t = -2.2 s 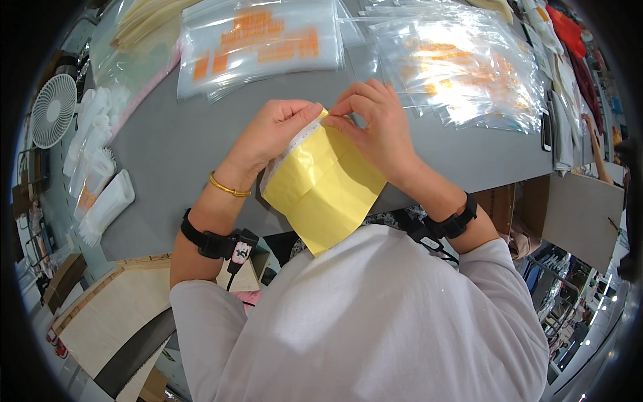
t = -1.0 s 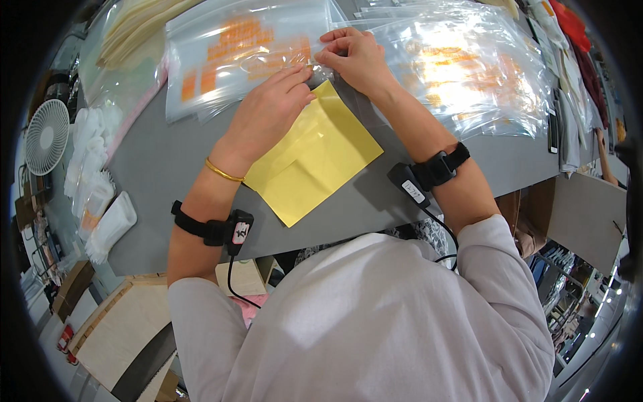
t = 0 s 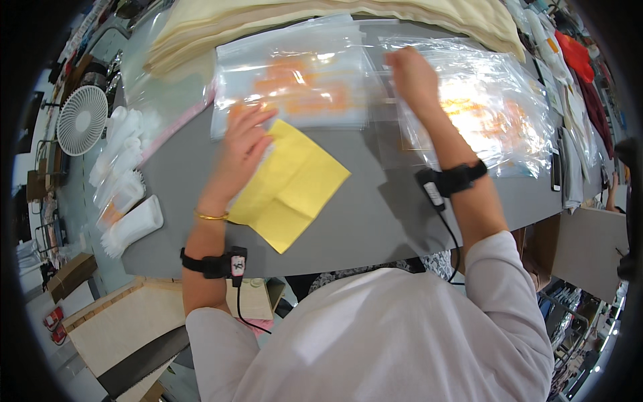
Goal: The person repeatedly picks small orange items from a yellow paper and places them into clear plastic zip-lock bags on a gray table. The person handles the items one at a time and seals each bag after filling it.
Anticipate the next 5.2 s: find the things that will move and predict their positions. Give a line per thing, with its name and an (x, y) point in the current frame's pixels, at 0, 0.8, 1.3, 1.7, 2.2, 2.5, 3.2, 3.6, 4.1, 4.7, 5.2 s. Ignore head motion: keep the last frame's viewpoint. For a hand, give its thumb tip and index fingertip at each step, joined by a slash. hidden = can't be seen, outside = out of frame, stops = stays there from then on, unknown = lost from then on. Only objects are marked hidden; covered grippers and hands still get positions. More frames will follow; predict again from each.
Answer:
yellow sticker sheet: (288, 185) (270, 210) (266, 247) (328, 265) (354, 277) (347, 271) (335, 252) (336, 253) (339, 251) (339, 238) (353, 257)
stack of clear zip bags with orange print: (289, 82) (290, 104) (278, 162) stops
clear zip bag with orange print: (311, 85) (469, 109) (469, 109) (469, 109) (469, 109) (469, 109) (469, 109) (469, 109) (469, 109) hidden hidden
clear zip bag with orange print: hidden hidden (280, 169) (280, 169) (280, 169) (280, 169) (280, 169) (280, 169) (280, 169) (440, 110) (466, 120)
left hand: (269, 140)/(263, 139) (242, 169)/(242, 163) (230, 222)/(228, 215) (320, 246)/(323, 233) (354, 253)/(353, 238) (351, 240)/(353, 232) (334, 219)/(328, 215) (337, 224)/(330, 218) (338, 223)/(330, 218) (331, 222)/(319, 218) (345, 220)/(341, 220)
right hand: (389, 60)/(388, 62) (332, 66)/(351, 48) (338, 146)/(342, 109) (336, 221)/(339, 199) (362, 239)/(363, 234) (359, 228)/(360, 225) (354, 159)/(355, 159) (352, 163)/(357, 163) (350, 145)/(367, 142) (481, 94)/(487, 93) (352, 214)/(354, 206)

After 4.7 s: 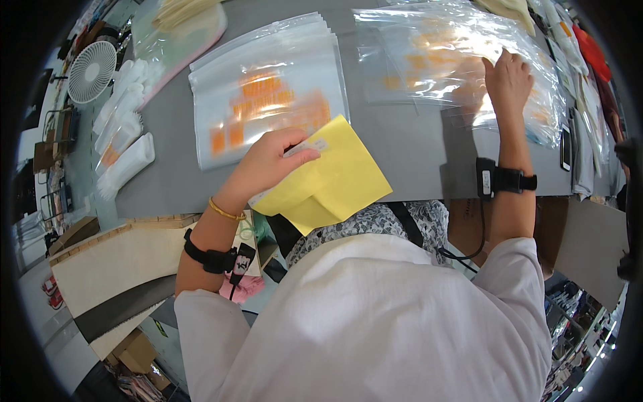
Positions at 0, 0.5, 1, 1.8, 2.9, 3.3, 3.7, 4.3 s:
yellow sticker sheet: (323, 176) (334, 195) (318, 185) (323, 194) (336, 188) (334, 194) (325, 197) (306, 198)
clear zip bag with orange print: (437, 58) (465, 70) (465, 70) (465, 70) hidden hidden hidden hidden
left hand: (315, 158)/(304, 155) (329, 154)/(326, 157) (317, 152)/(311, 152) (322, 160)/(315, 156) (336, 163)/(332, 164) (333, 158)/(332, 167) (323, 154)/(327, 166) (320, 172)/(310, 162)
right hand: (483, 50)/(489, 50) (335, 147)/(338, 138) (348, 120)/(352, 119) (344, 113)/(358, 107) (361, 148)/(363, 136) (343, 158)/(347, 151) (333, 159)/(338, 154) (348, 113)/(355, 115)

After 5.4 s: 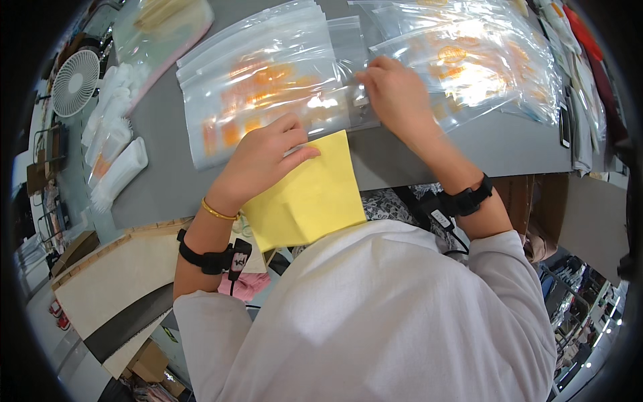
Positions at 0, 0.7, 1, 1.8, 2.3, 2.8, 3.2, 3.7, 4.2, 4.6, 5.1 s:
yellow sticker sheet: (306, 191) (313, 188) (307, 191) (320, 190) (314, 190) (319, 191) (309, 187) (311, 177) (299, 163) (306, 182) (322, 191)
clear zip bag with orange print: (281, 85) (465, 67) (465, 67) (465, 67) (465, 67) (465, 67) (465, 67) hidden hidden hidden hidden
clear zip bag with orange print: hidden (298, 85) (262, 87) (262, 92) (262, 92) (262, 92) (266, 89) (439, 65) (449, 65) stops
left hand: (309, 154)/(293, 151) (313, 151)/(294, 152) (296, 161)/(289, 162) (316, 156)/(331, 148) (308, 155)/(306, 150) (316, 158)/(315, 151) (302, 155)/(301, 152) (302, 144)/(298, 141) (286, 119)/(287, 120) (293, 128)/(303, 122) (309, 130)/(319, 132)
right hand: (361, 76)/(369, 79) (366, 45)/(374, 29) (298, 34)/(305, 21) (333, 144)/(332, 137) (336, 99)/(340, 100) (346, 99)/(359, 95) (342, 79)/(350, 77) (436, 37)/(443, 24) (321, 129)/(325, 112) (303, 129)/(307, 116) (324, 133)/(329, 127)

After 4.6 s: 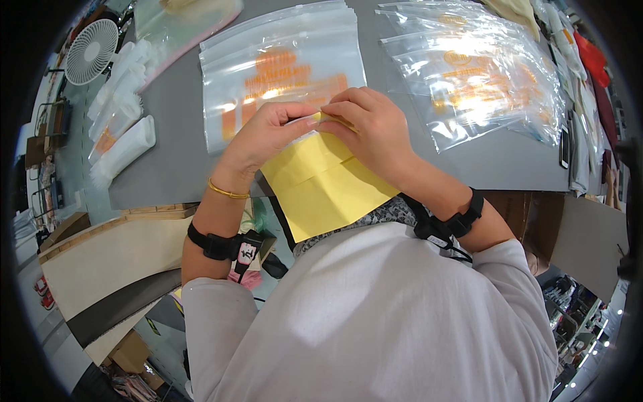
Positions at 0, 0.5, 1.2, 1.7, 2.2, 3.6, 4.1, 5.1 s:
yellow sticker sheet: (321, 178) (335, 188) (333, 185) (335, 187) (335, 184) (328, 185) (358, 174) (325, 174)
clear zip bag with orange print: (282, 78) (282, 78) (282, 78) (282, 78) (282, 78) (334, 73) (465, 80) (465, 80)
left hand: (314, 123)/(323, 119) (329, 127)/(337, 131) (332, 147)/(330, 143) (335, 151)/(334, 145) (336, 148)/(338, 142) (326, 150)/(324, 145) (347, 124)/(343, 125) (324, 133)/(317, 137)
right hand: (324, 125)/(331, 112) (344, 132)/(350, 126) (360, 99)/(364, 99) (358, 100)/(364, 103) (360, 92)/(365, 94) (411, 65)/(412, 65) (373, 126)/(379, 112) (363, 115)/(369, 110)

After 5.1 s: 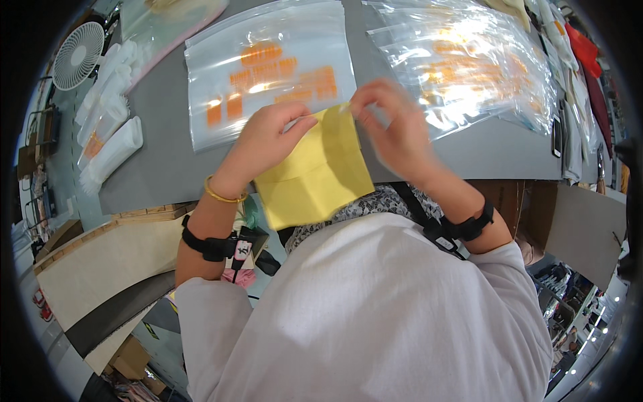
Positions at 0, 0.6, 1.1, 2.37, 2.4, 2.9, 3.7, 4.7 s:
yellow sticker sheet: (314, 168) (321, 175) (324, 175) (347, 155) (348, 154) (334, 170) (331, 170) (333, 177)
clear zip bag with orange print: hidden hidden hidden (266, 75) (266, 75) (266, 75) (266, 75) (280, 70)
left hand: (313, 127)/(305, 131) (326, 143)/(317, 136) (328, 142)/(319, 134) (333, 129)/(334, 124) (333, 131)/(336, 124) (331, 135)/(339, 124) (314, 132)/(312, 126) (314, 144)/(311, 142)
right hand: (352, 106)/(358, 101) (340, 83)/(345, 84) (338, 90)/(347, 87) (362, 107)/(360, 85) (363, 106)/(361, 87) (344, 122)/(343, 117) (340, 89)/(346, 92) (349, 67)/(360, 70)

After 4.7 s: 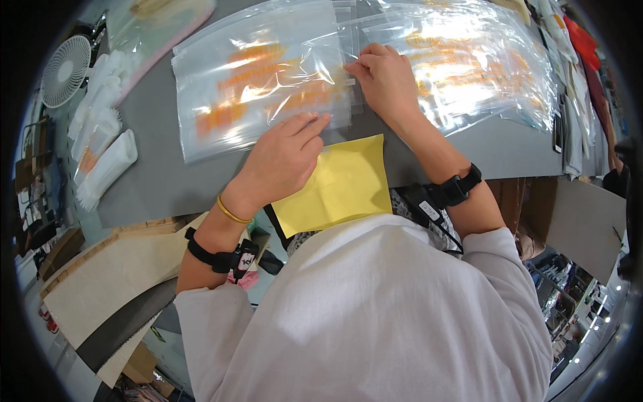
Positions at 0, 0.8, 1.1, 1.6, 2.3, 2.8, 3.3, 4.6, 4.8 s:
yellow sticker sheet: (333, 184) (338, 171) (340, 175) (333, 183) (337, 179) (337, 180) (335, 184) (342, 164) (339, 168)
clear zip bag with orange print: (273, 74) (449, 69) (449, 69) (449, 69) (449, 69) (449, 69) (449, 69) hidden hidden
left hand: (312, 150)/(309, 149) (329, 142)/(330, 134) (327, 146)/(334, 135) (327, 152)/(328, 146) (320, 148)/(317, 144) (313, 147)/(309, 143) (316, 146)/(310, 144) (338, 140)/(339, 137) (332, 143)/(333, 140)
right hand: (346, 67)/(357, 69) (343, 129)/(346, 113) (338, 136)/(339, 127) (334, 139)/(342, 134) (352, 85)/(355, 89) (341, 98)/(345, 101) (344, 107)/(353, 105) (348, 130)/(351, 119) (342, 134)/(348, 126)

